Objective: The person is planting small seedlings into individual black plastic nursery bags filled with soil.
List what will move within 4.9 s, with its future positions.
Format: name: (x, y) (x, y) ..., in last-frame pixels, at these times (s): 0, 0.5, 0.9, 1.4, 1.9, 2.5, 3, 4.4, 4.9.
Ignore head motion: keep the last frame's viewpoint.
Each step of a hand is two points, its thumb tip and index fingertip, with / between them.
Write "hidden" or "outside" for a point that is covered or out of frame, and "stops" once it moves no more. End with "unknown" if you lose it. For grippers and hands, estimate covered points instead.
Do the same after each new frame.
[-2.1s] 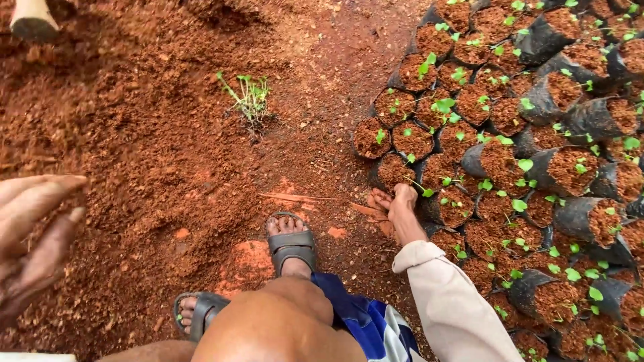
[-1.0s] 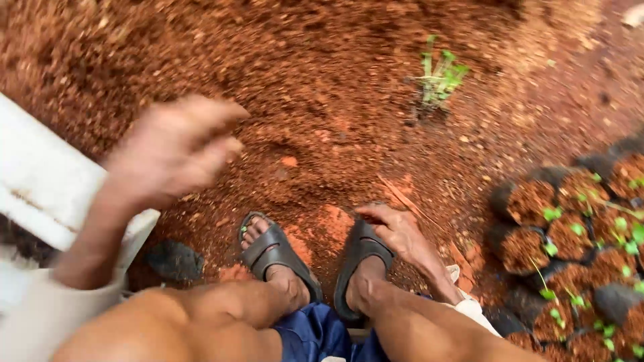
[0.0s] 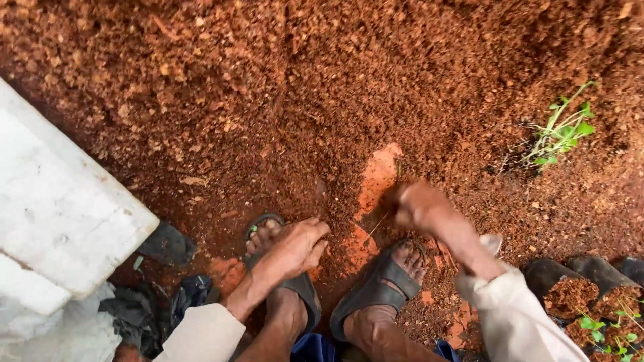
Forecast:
black plastic nursery bag: hidden hidden hidden (273, 240) (315, 240) (359, 204) (343, 219) (344, 201) (345, 206)
flat grey-black plastic nursery bag: (166, 243) (166, 243) (186, 253) (272, 212) (311, 211) (282, 228) (210, 262) stops
left hand: (322, 243)/(329, 232) (298, 253)/(300, 248) (192, 255)/(180, 244) (261, 236)/(264, 232) (298, 230)/(299, 231) (258, 249)/(273, 243) (324, 245)/(312, 211) (323, 200)/(316, 206) (348, 217)/(341, 204)
right hand: (386, 217)/(389, 217) (359, 210)/(358, 213) (406, 149)/(384, 119) (359, 236)/(340, 214) (373, 220)/(366, 218) (388, 214)/(385, 217) (365, 228)/(366, 233) (376, 220)/(375, 189) (369, 213)/(365, 209)

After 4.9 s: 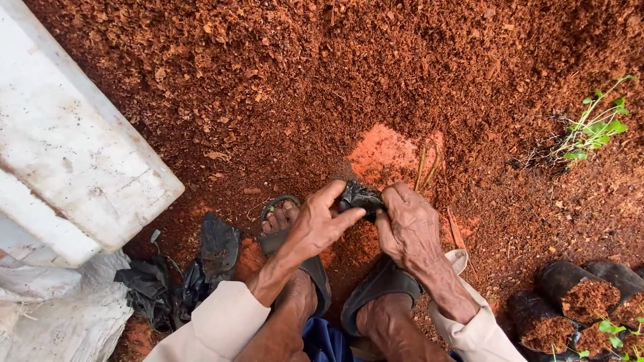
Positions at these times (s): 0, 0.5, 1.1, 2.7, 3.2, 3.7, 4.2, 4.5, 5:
black plastic nursery bag: (360, 200) (382, 207) (365, 203) (378, 172) (375, 172) (379, 177) (370, 170) (376, 173) (370, 170)
left hand: (363, 210)/(356, 198) (341, 209)/(345, 198) (343, 194)/(349, 188) (362, 181)/(377, 159) (364, 182)/(372, 162) (356, 185)/(375, 152) (354, 186)/(360, 146) (352, 189)/(359, 149) (353, 182)/(359, 143)
right hand: (384, 209)/(380, 205) (411, 205)/(411, 207) (380, 229)/(365, 206) outside (442, 58)/(450, 0) (433, 170)/(423, 141) (386, 207)/(366, 165) (403, 131)/(392, 86) (422, 139)/(421, 105)

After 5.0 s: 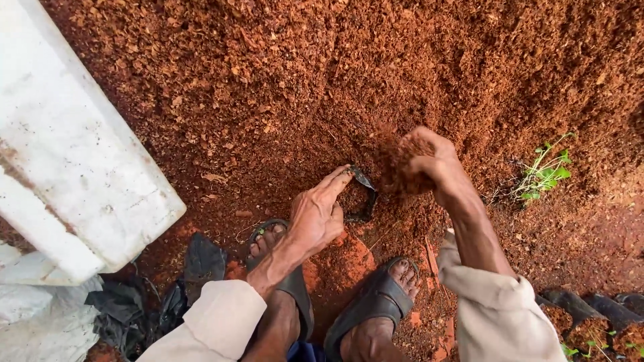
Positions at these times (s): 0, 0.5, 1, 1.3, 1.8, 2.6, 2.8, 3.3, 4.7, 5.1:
black plastic nursery bag: (355, 195) (357, 191) (354, 189) (354, 185) (353, 189) (327, 178) (312, 177) (307, 177) (359, 181) (349, 182)
left hand: (339, 205)/(347, 170) (335, 207)/(342, 168) (330, 201)/(346, 174) (336, 189)/(349, 172) (332, 197)/(349, 166) (303, 197)/(323, 166) (286, 196)/(306, 163) (280, 204)/(300, 163) (345, 187)/(345, 148) (325, 185)/(336, 165)
right hand: (403, 170)/(403, 139) (379, 212)/(363, 169) (387, 197)/(374, 170) (409, 187)/(410, 161) (373, 219)/(363, 188) (410, 236)/(399, 232) (433, 164)/(418, 131) (428, 116)/(410, 95) (380, 191)/(373, 155) (360, 213)/(352, 202)

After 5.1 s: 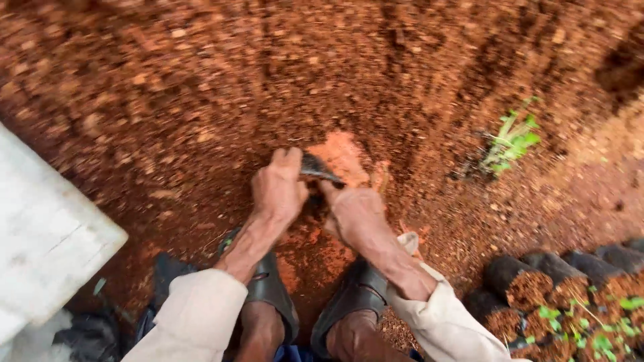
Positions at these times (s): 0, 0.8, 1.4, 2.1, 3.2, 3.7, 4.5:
black plastic nursery bag: (317, 179) (313, 182) (322, 181) (315, 183) (313, 187) (322, 183) (330, 174)
small two-leaf seedling: hidden hidden hidden hidden outside (479, 181) (354, 183)
left hand: (292, 186)/(300, 163) (306, 191)/(292, 157) (311, 189)/(301, 154) (307, 193)/(295, 159) (305, 193)/(290, 161) (312, 190)/(298, 158) (327, 188)/(309, 150)
right hand: (333, 209)/(325, 198) (519, 148)/(507, 123) (480, 228)/(459, 203) (537, 178)/(524, 159) (617, 165)/(631, 124) (509, 207)/(493, 185) (425, 114)/(430, 80)

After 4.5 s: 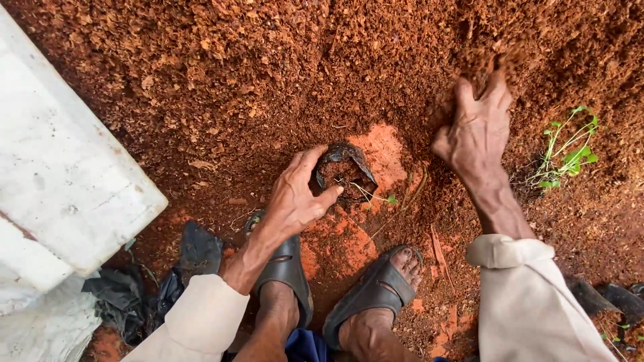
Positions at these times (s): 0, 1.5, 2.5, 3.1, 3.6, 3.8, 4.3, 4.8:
black plastic nursery bag: (344, 174) (335, 166) (348, 166) (349, 167) (351, 165) (348, 160) stops
small two-leaf seedling: (368, 193) (368, 193) (368, 193) (368, 175) (366, 169) (360, 163) (361, 169) (350, 177)
left hand: (339, 188)/(324, 146) (311, 165)/(309, 131) (335, 171)/(353, 165) (332, 172)/(354, 164) (344, 167)/(349, 164) (342, 165)/(347, 163) (328, 173)/(341, 164) (319, 174)/(321, 182)
right hand: (449, 121)/(460, 86) (424, 151)/(428, 105) (421, 168)/(425, 138) (426, 166)/(427, 139) (427, 173)/(430, 151) (422, 192)/(424, 166) (378, 201)/(364, 169) (357, 221)/(340, 186)

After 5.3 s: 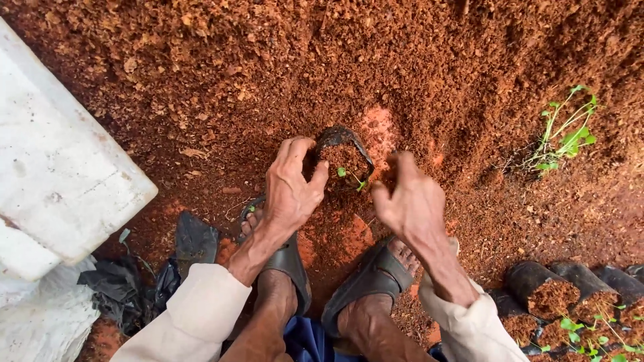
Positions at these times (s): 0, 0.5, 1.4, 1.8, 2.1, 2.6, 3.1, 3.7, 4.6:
black plastic nursery bag: (342, 161) (345, 160) (345, 162) (351, 165) (348, 162) (344, 166) (344, 171) (339, 170) (338, 176)
left hand: (321, 160)/(316, 141) (323, 152)/(326, 133) (319, 179)/(334, 155) (344, 175)/(345, 129) (341, 168)/(340, 131) (338, 172)/(338, 139) (334, 174)/(333, 142) (328, 172)/(327, 131) (315, 184)/(327, 162)
right hand: (380, 181)/(384, 161) (403, 128)/(410, 92) (415, 170)/(404, 133) (398, 190)/(400, 158) (383, 201)/(382, 166) (426, 178)/(420, 138) (434, 110)/(437, 104) (367, 222)/(350, 185) (377, 198)/(352, 163)

